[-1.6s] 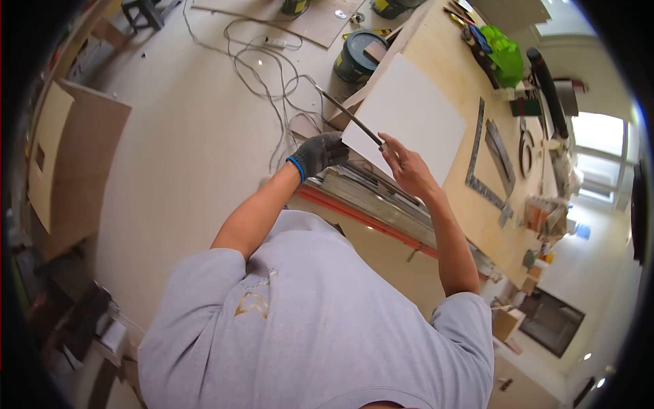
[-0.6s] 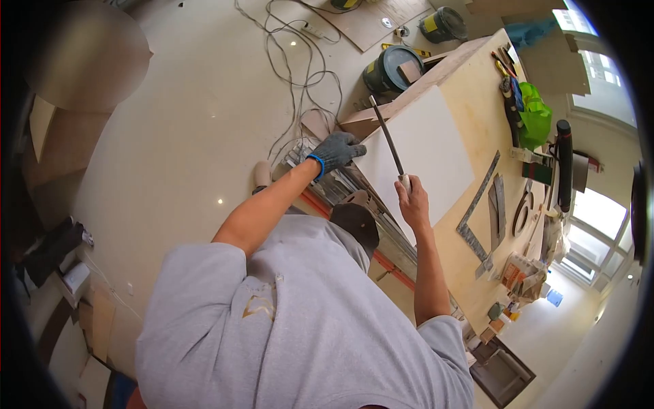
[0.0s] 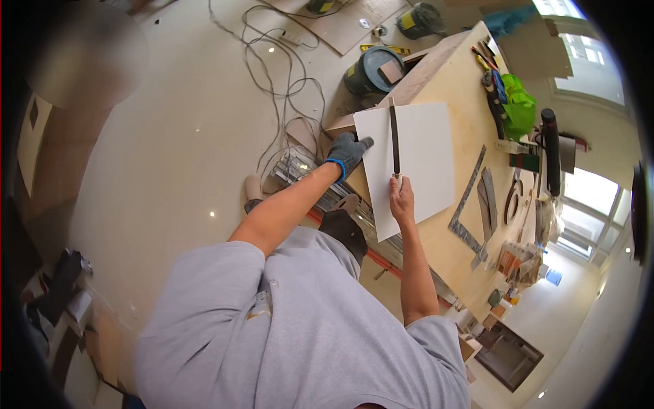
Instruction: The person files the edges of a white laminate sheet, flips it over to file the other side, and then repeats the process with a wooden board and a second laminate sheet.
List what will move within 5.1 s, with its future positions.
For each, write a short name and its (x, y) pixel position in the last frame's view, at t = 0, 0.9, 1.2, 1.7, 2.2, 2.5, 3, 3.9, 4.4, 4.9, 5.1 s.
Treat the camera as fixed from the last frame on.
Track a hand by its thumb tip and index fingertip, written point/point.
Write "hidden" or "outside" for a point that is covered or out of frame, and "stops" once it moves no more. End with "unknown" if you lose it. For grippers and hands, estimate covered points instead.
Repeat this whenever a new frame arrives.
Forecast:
flat metal hand file: (395, 149) (423, 126) (420, 119) (425, 97) (430, 85) (422, 85) (420, 85) (414, 82) (418, 83) stops
white laminated board: (409, 164) (422, 171) (420, 160) (420, 153) (421, 143) (421, 135) (419, 131) (416, 138) stops
left hand: (370, 140)/(359, 141) (399, 128)/(388, 131) (393, 131)/(381, 131) (404, 129)/(396, 114) (410, 119)/(403, 107) stops
right hand: (394, 177)/(395, 180) (408, 144)/(403, 145) (406, 140)/(408, 141) (423, 112)/(426, 114) (428, 102)/(433, 101) (425, 101)/(428, 99) (425, 100)/(427, 99) (419, 92)/(421, 93) unknown

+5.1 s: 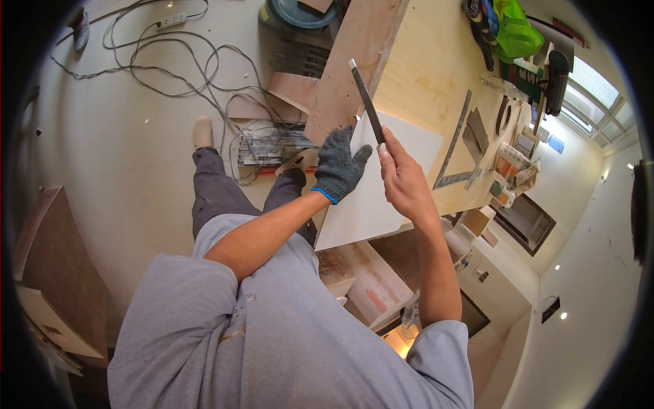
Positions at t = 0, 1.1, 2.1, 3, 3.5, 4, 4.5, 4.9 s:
flat metal hand file: (373, 116) (369, 114) (368, 114) (393, 69) (366, 123) (364, 109) (372, 117) (395, 98)
left hand: (367, 149)/(353, 129) (368, 149)/(353, 130) (368, 148)/(353, 131) (368, 150)/(352, 132) (370, 150)/(351, 131) (368, 149)/(352, 129) (369, 149)/(352, 129) (360, 154)/(345, 140)
right hand: (383, 152)/(384, 133) (380, 149)/(382, 132) (380, 148)/(383, 126) (380, 126)/(385, 111) (380, 167)/(382, 141) (379, 140)/(382, 122) (390, 150)/(390, 132) (424, 135)/(415, 123)

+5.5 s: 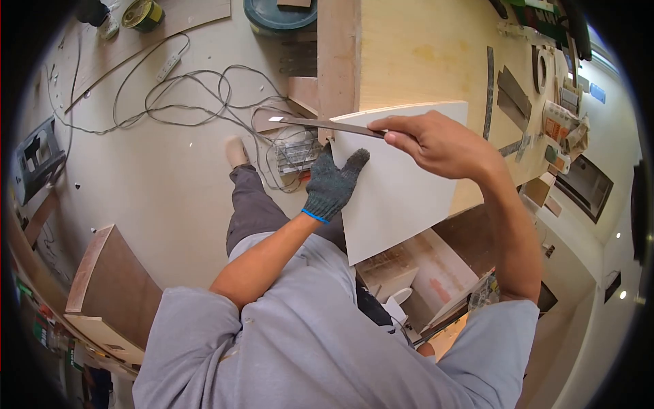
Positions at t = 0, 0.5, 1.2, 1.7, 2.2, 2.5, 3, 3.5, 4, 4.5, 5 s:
flat metal hand file: (349, 128) (381, 113) (344, 134) (335, 137) (336, 135) (334, 137) (327, 133) (329, 130) (323, 113) (396, 134) (386, 93)
white laminated board: (396, 174) (394, 175) (387, 181) (386, 183) (384, 185) (383, 186) (382, 186) (381, 186) (381, 185) (390, 182) (395, 181)
left hand: (366, 154)/(353, 149) (364, 154)/(353, 148) (362, 167)/(351, 164) stops
right hand: (399, 135)/(387, 127) (417, 117)/(406, 114) (383, 185)/(376, 144) (376, 186)/(363, 150) (373, 181)/(361, 146) (371, 182)/(362, 149) (365, 175)/(356, 143) (362, 177)/(353, 143) (362, 164)/(353, 124) (434, 162)/(425, 148) (430, 127)/(418, 101)

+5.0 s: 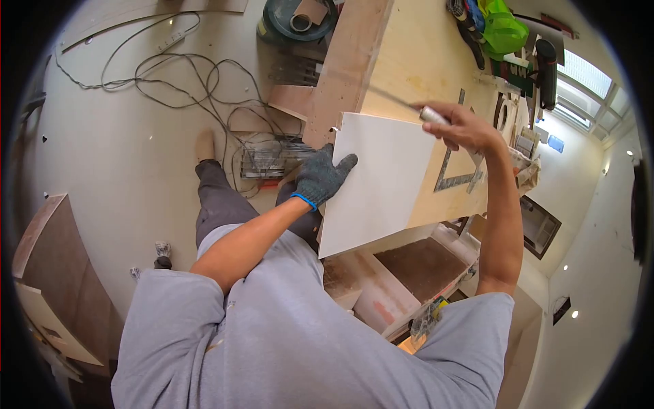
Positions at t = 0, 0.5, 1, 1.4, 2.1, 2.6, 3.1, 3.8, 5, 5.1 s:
flat metal hand file: (393, 99) (368, 109) (360, 103) (345, 126) (341, 134) (353, 128) (352, 123) (347, 128) (342, 126) (333, 132)
left hand: (354, 159)/(337, 156) (355, 159)/(336, 154) (352, 165)/(336, 163) (351, 166)/(334, 159) (352, 167)/(334, 163) (345, 179)/(330, 170) (346, 180)/(326, 170) (344, 180)/(329, 171) (347, 178)/(330, 170) (347, 174)/(330, 166)
right hand: (422, 127)/(413, 110) (405, 133)/(384, 111) (381, 150)/(381, 115) (366, 174)/(362, 136) (358, 174)/(354, 141) (368, 165)/(369, 139) (365, 157)/(365, 133) (362, 166)/(362, 140) (356, 164)/(357, 142) (354, 163)/(354, 141)

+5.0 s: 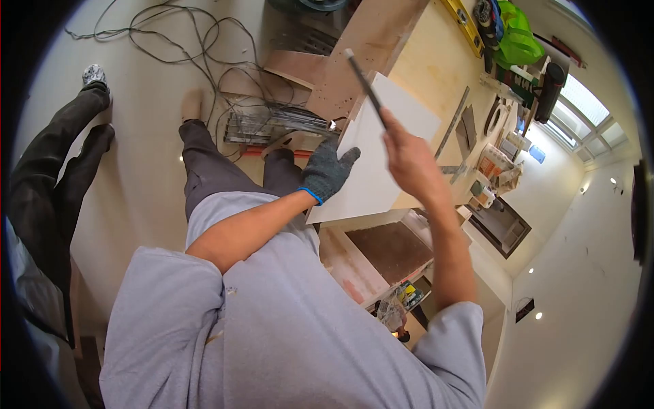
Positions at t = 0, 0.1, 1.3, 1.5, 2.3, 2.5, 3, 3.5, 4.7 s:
flat metal hand file: (372, 97) (360, 101) (354, 137) (342, 127) (381, 112) (386, 138) (371, 133) (370, 113) (362, 145)
white laminated board: (375, 149) (375, 147) (382, 143) (385, 145) (389, 133) stops
left hand: (358, 151)/(338, 140) (359, 146)/(339, 136) (349, 169)/(329, 160) (348, 169)/(328, 158) (354, 163)/(338, 152) (349, 172)/(330, 163) (351, 173)/(328, 164) (351, 173)/(329, 163) (347, 181)/(324, 173)
right hand: (382, 137)/(382, 116) (378, 136)/(378, 114) (365, 176)/(370, 150) (354, 164)/(358, 139) (390, 158)/(394, 129) (396, 187)/(399, 158) (376, 183)/(379, 154) (385, 156)/(384, 134) (372, 187)/(373, 164)

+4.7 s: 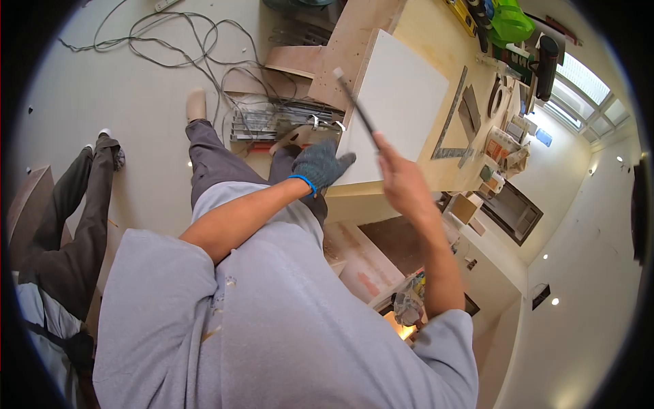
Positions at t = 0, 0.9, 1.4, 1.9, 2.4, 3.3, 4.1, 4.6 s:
flat metal hand file: (364, 118) (346, 134) (354, 141) (337, 158) (347, 177) (335, 165) (340, 166) (313, 247)
white laminated board: (390, 110) (388, 120) (386, 119) (385, 124) (380, 153) (387, 123) (389, 125) (410, 152)
left hand: (353, 159)/(330, 154) (346, 174)/(326, 175) (346, 175)/(324, 174) (345, 173)/(328, 169) (316, 145)/(307, 122) (377, 103)/(351, 79) (377, 100)/(351, 76) (352, 131)/(344, 112)
right hand: (377, 157)/(376, 137) (361, 166)/(361, 144) (367, 177)/(367, 156) (349, 187)/(350, 166) (366, 207)/(365, 184) (349, 201)/(349, 178) (350, 204)/(353, 176) (295, 277)/(301, 274)

